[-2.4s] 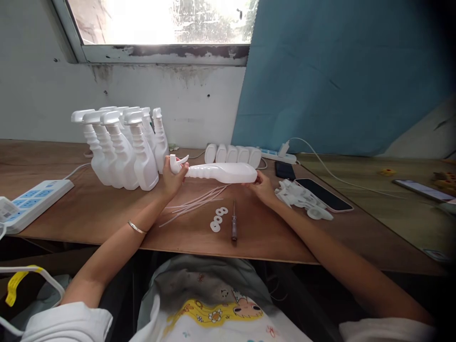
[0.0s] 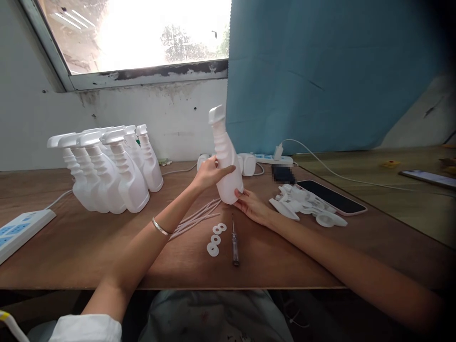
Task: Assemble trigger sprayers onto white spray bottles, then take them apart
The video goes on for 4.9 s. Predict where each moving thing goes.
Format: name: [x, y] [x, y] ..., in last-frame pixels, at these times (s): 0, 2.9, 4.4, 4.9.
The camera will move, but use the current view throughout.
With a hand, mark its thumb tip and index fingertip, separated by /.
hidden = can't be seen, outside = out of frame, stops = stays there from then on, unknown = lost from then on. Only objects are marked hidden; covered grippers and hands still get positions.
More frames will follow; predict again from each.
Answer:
white spray bottle with trigger: [227, 165] [164, 164] stops
white trigger sprayer head: hidden [237, 200] [224, 201] [221, 210]
left hand: [235, 166]/[225, 164] [224, 242]/[227, 243] [217, 229]/[214, 220] [217, 213]/[216, 204]
right hand: [235, 188]/[233, 186] [244, 205]/[235, 196] [226, 211]/[226, 183] [223, 224]/[220, 196]

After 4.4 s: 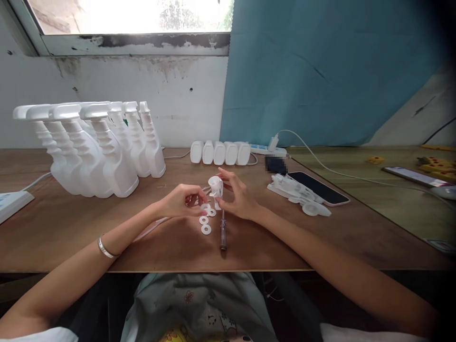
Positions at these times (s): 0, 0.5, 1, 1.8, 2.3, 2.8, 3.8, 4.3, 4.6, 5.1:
white trigger sprayer head: [216, 187] [212, 196] [211, 200] [211, 205] [212, 204] [212, 201] [210, 196] [213, 201] [214, 199] [218, 188]
left hand: [207, 215]/[204, 206] [207, 199]/[207, 190] [208, 208]/[209, 197] [211, 213]/[208, 207] [209, 213]/[210, 207] [210, 209]/[209, 202] [207, 201]/[205, 193] [210, 207]/[206, 198] [207, 207]/[206, 202] [185, 189]/[177, 191]
right hand: [217, 197]/[219, 170] [213, 211]/[212, 182] [211, 217]/[213, 202] [212, 223]/[212, 207] [211, 223]/[215, 196] [210, 220]/[214, 193] [211, 208]/[206, 189] [205, 210]/[208, 197] [205, 209]/[209, 196] [209, 196]/[215, 188]

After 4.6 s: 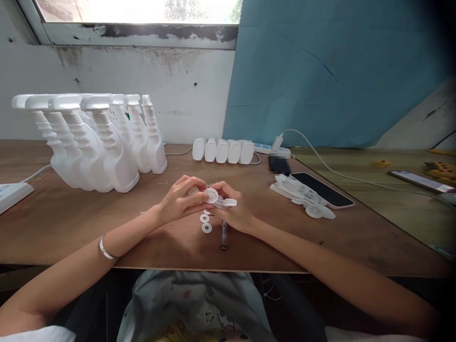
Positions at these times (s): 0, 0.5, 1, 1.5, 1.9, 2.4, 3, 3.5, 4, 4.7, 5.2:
white trigger sprayer head: [216, 198] [221, 187] [213, 195] [210, 200] [210, 200] [211, 198] [211, 198] [210, 203] [209, 203] [219, 176] [279, 146]
thin white dip tube: hidden [175, 202] [172, 203] [205, 133] [183, 124] [176, 131] [179, 129] [202, 139] [189, 146] [167, 119] [234, 108]
left hand: [209, 205]/[208, 200] [186, 186]/[178, 188] [178, 200]/[172, 201] [202, 184]/[198, 180] [206, 190]/[199, 184] [206, 191]/[200, 186] [205, 188]/[204, 188] [207, 194]/[203, 195] [210, 198]/[201, 197] [212, 169]/[201, 166] [201, 159]/[193, 134]
right hand: [207, 207]/[211, 194] [210, 194]/[217, 187] [207, 204]/[211, 194] [206, 207]/[207, 197] [204, 208]/[206, 197] [204, 207]/[207, 198] [202, 207]/[208, 198] [201, 209]/[208, 203] [202, 211]/[208, 205] [220, 182]/[221, 173] [278, 151]/[280, 150]

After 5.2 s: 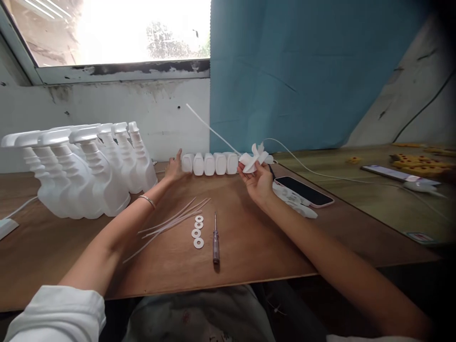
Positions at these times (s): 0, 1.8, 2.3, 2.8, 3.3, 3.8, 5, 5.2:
white plastic bottle: [187, 162] [146, 164] [140, 165] [140, 167] [164, 183] [168, 190] stops
white trigger sprayer head: [256, 158] [261, 162] [262, 162] [262, 162] [228, 173] [223, 185] stops
thin white dip tube: [212, 129] [213, 152] [221, 158] [221, 157] [211, 179] hidden hidden hidden
left hand: [191, 175]/[181, 152] [112, 156]/[113, 151] [98, 163]/[101, 159] [98, 163]/[101, 160] [132, 172]/[134, 170] [144, 177]/[146, 176] [146, 180]/[148, 177] [141, 187]/[141, 176]
right hand: [255, 162]/[257, 161] [257, 160]/[260, 162] [262, 163]/[265, 164] [261, 163]/[265, 163] [224, 177]/[232, 172] [210, 196]/[215, 181] [212, 187]/[213, 195] [213, 187]/[213, 196]

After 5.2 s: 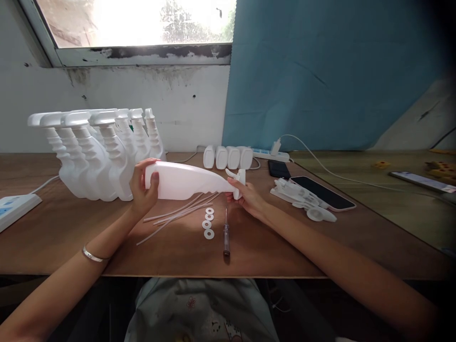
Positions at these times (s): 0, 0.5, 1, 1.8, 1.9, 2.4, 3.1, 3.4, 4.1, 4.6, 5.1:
white plastic bottle: [184, 181] [187, 182] [187, 184] [196, 192] [198, 190] [201, 181] [140, 167] [142, 163] [142, 169] stops
white trigger sprayer head: [238, 181] [239, 181] [241, 178] [252, 175] [253, 175] [240, 162] [128, 119] stops
white trigger sprayer head: hidden hidden hidden hidden hidden hidden hidden hidden hidden [225, 191] [208, 195]
left hand: [157, 173]/[156, 163] [160, 170]/[164, 166] [160, 171]/[166, 170] [174, 178]/[179, 183] [182, 186]/[185, 181] [185, 198]/[190, 178] [152, 181]/[131, 156] [152, 178]/[129, 156] [207, 212]/[214, 210] [207, 213]/[213, 211] [208, 203]/[206, 203]
right hand: [227, 180]/[226, 189] [232, 174]/[229, 187] [233, 181]/[227, 175] [230, 180]/[232, 177] [231, 180]/[234, 174] [218, 190]/[223, 172] [241, 188]/[241, 182] [268, 185]/[271, 182] [261, 194]/[257, 193] [251, 191]/[230, 180] [228, 200]/[213, 199]

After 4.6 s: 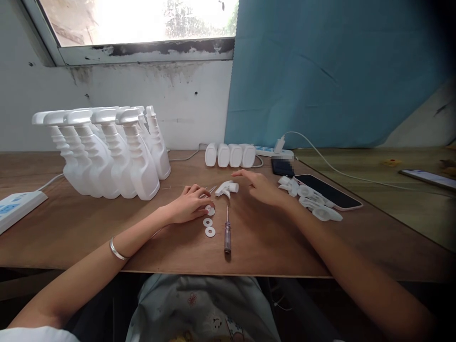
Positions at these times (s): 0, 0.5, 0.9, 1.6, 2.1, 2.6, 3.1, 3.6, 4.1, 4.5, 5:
white trigger sprayer head: [227, 188] [210, 192] [207, 192] [212, 195] [212, 200] [211, 201] [211, 201] [212, 200] [213, 200] [212, 194] [212, 196]
left hand: [209, 211]/[215, 208] [210, 201]/[208, 201] [207, 198]/[204, 192] [209, 193]/[206, 195] [213, 204]/[207, 200] [212, 209]/[209, 203] [211, 207]/[207, 202] [213, 206]/[208, 199] [213, 204]/[213, 199] [209, 198]/[209, 192] [212, 200]/[207, 197]
right hand: [253, 189]/[232, 178] [230, 198]/[215, 197] [225, 201]/[214, 203] [216, 203]/[213, 192] [219, 200]/[214, 196] [215, 209]/[212, 203] [214, 208]/[211, 203] [213, 207]/[216, 191] [213, 206]/[216, 191] [213, 203]/[217, 189] [221, 187]/[219, 184]

